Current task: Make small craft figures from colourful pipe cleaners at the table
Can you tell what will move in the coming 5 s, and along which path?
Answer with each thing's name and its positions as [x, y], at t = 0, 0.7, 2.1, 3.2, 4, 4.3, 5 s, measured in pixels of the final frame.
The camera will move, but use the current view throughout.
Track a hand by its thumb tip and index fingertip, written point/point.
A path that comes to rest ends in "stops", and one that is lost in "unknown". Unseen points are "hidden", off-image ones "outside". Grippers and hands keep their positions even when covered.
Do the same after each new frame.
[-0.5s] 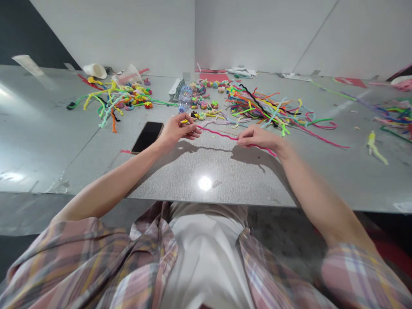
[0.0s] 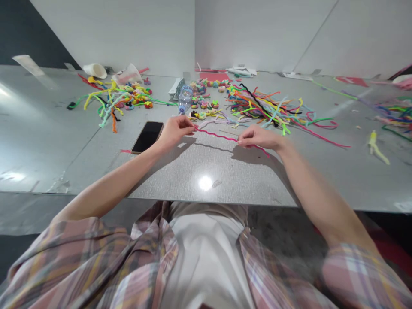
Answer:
bright pink pipe cleaner: [232, 139] [232, 134] [207, 127] [204, 168] [213, 192] [246, 176] [246, 175]
thin translucent white stick: [227, 131] [227, 131] [227, 131] [227, 126] [213, 141] stops
left hand: [196, 129]/[192, 129] [199, 138]/[193, 132] [170, 98]/[158, 108] [193, 120]/[185, 114] [211, 143]/[208, 138] [207, 142]/[208, 141] [204, 144]/[208, 143]
right hand: [236, 145]/[249, 149] [239, 134]/[255, 134] [229, 147]/[244, 150] [239, 128]/[237, 131] [207, 150]/[218, 155] [210, 146]/[219, 155] [212, 142]/[215, 149]

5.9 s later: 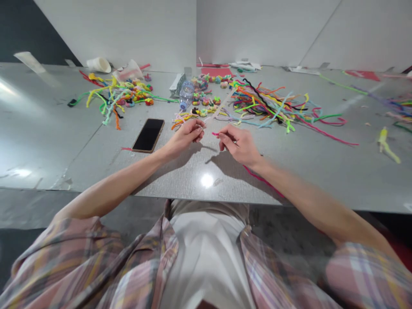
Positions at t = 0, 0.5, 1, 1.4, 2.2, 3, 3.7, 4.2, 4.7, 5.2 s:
bright pink pipe cleaner: [248, 170] [247, 173] [247, 173] [249, 168] [212, 141] [210, 142] [211, 140] [210, 141] [209, 149] [209, 134]
thin translucent white stick: [218, 109] [230, 128] [243, 138] [234, 165] hidden [245, 133] [243, 142] [242, 149] [241, 143] [239, 137]
left hand: [204, 130]/[205, 129] [209, 136]/[214, 135] [214, 138]/[210, 138] [212, 151]/[210, 145] [213, 139]/[214, 139] [212, 138]/[206, 144] [209, 140]/[209, 143] [210, 140]/[207, 144] [207, 149]/[209, 152] [208, 131]/[210, 132]
right hand: [218, 134]/[218, 140] [213, 137]/[215, 143] [213, 140]/[214, 145] [213, 146]/[215, 150] [213, 143]/[212, 145] [213, 143]/[212, 148] [213, 144]/[210, 145] [215, 144]/[213, 151] [213, 147]/[213, 150] [217, 145]/[211, 145]

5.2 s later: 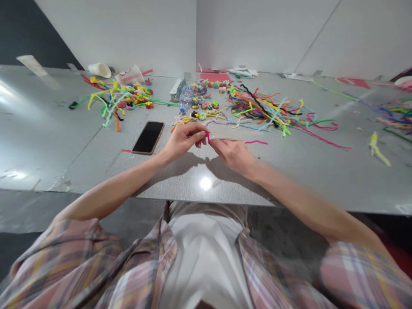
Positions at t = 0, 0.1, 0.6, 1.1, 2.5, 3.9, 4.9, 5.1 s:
bright pink pipe cleaner: [208, 136] [209, 140] [210, 149] [208, 136] [211, 144] [210, 148] [210, 143] [208, 149]
thin translucent white stick: [237, 140] [240, 141] hidden hidden [239, 150] [230, 158] [236, 149] [231, 160]
left hand: [207, 134]/[209, 135] [209, 139]/[210, 142] [207, 151]/[211, 150] [207, 135]/[211, 135] [209, 142]/[212, 144] [204, 149]/[210, 149] [205, 143]/[212, 143] [205, 149]/[211, 150]

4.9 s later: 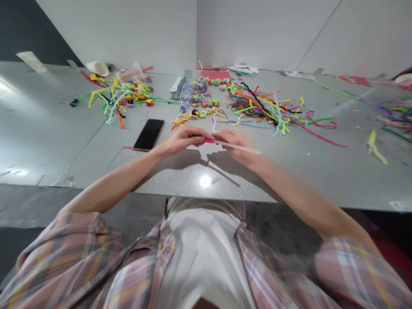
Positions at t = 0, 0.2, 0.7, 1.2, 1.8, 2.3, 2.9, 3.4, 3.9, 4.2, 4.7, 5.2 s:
bright pink pipe cleaner: [209, 141] [207, 147] [208, 142] [207, 147] [210, 135] [211, 142] [207, 153] [210, 134] [212, 140] [212, 140] [207, 140] [210, 140]
thin translucent white stick: [235, 147] [230, 157] hidden hidden [227, 127] [235, 126] hidden hidden [242, 125] [232, 119] [232, 126] [232, 132]
left hand: [205, 140]/[212, 141] [205, 147]/[210, 147] [203, 144]/[213, 142] [206, 149]/[208, 151] [208, 140]/[214, 138] [206, 143]/[209, 147] [203, 155]/[211, 156] [205, 136]/[215, 129] [206, 143]/[221, 135] [209, 144]/[218, 136] [212, 145]/[212, 142] [211, 139]/[206, 144]
right hand: [216, 141]/[210, 141] [215, 143]/[211, 144] [215, 144]/[213, 146] [215, 144]/[212, 148] [219, 137]/[215, 138] [218, 141]/[214, 144] [212, 150]/[213, 154] [220, 139]/[213, 136] [222, 142]/[221, 144] [220, 140]/[219, 143] [215, 142]/[213, 145] [211, 143]/[213, 145]

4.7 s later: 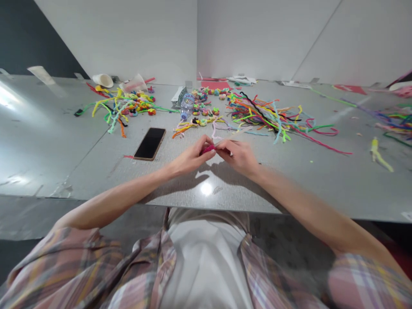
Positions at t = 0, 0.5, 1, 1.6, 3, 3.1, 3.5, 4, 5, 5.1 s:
bright pink pipe cleaner: [208, 149] [211, 149] [209, 164] [210, 158] [210, 155] [210, 153] [209, 145] [210, 145] [210, 156] [210, 155]
thin translucent white stick: [233, 134] [233, 141] [222, 173] hidden hidden hidden hidden hidden hidden hidden
left hand: [213, 154]/[213, 150] [212, 147]/[207, 152] [209, 166]/[204, 167] [210, 162]/[209, 163] [208, 158]/[205, 164] [209, 153]/[207, 160] [208, 145]/[207, 149] [209, 147]/[211, 149] [207, 158]/[205, 161] [209, 155]/[207, 160]
right hand: [216, 151]/[214, 152] [212, 151]/[214, 153] [212, 161]/[212, 164] [212, 158]/[212, 161] [211, 158]/[212, 161] [213, 156]/[212, 159] [213, 150]/[212, 155] [209, 148]/[210, 156] [213, 160]/[214, 161] [214, 159]/[214, 160]

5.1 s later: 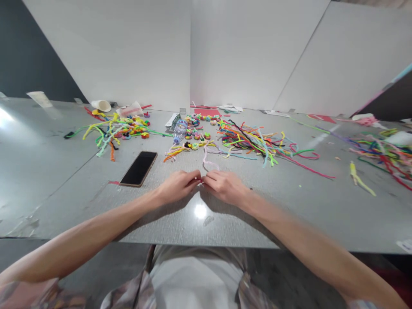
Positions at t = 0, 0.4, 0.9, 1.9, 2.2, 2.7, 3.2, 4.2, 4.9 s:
left hand: [199, 181]/[197, 186] [201, 179]/[199, 186] [201, 180]/[199, 185] [195, 179]/[190, 183] [197, 183]/[188, 185] [193, 180]/[186, 184] [193, 182]/[188, 186] [198, 186]/[188, 191] [198, 187]/[191, 191]
right hand: [205, 184]/[205, 185] [207, 183]/[204, 184] [204, 181]/[202, 182] [208, 177]/[206, 178] [209, 180]/[207, 183] [208, 180]/[209, 180] [208, 184]/[207, 185] [208, 182]/[207, 185] [209, 186]/[210, 190]

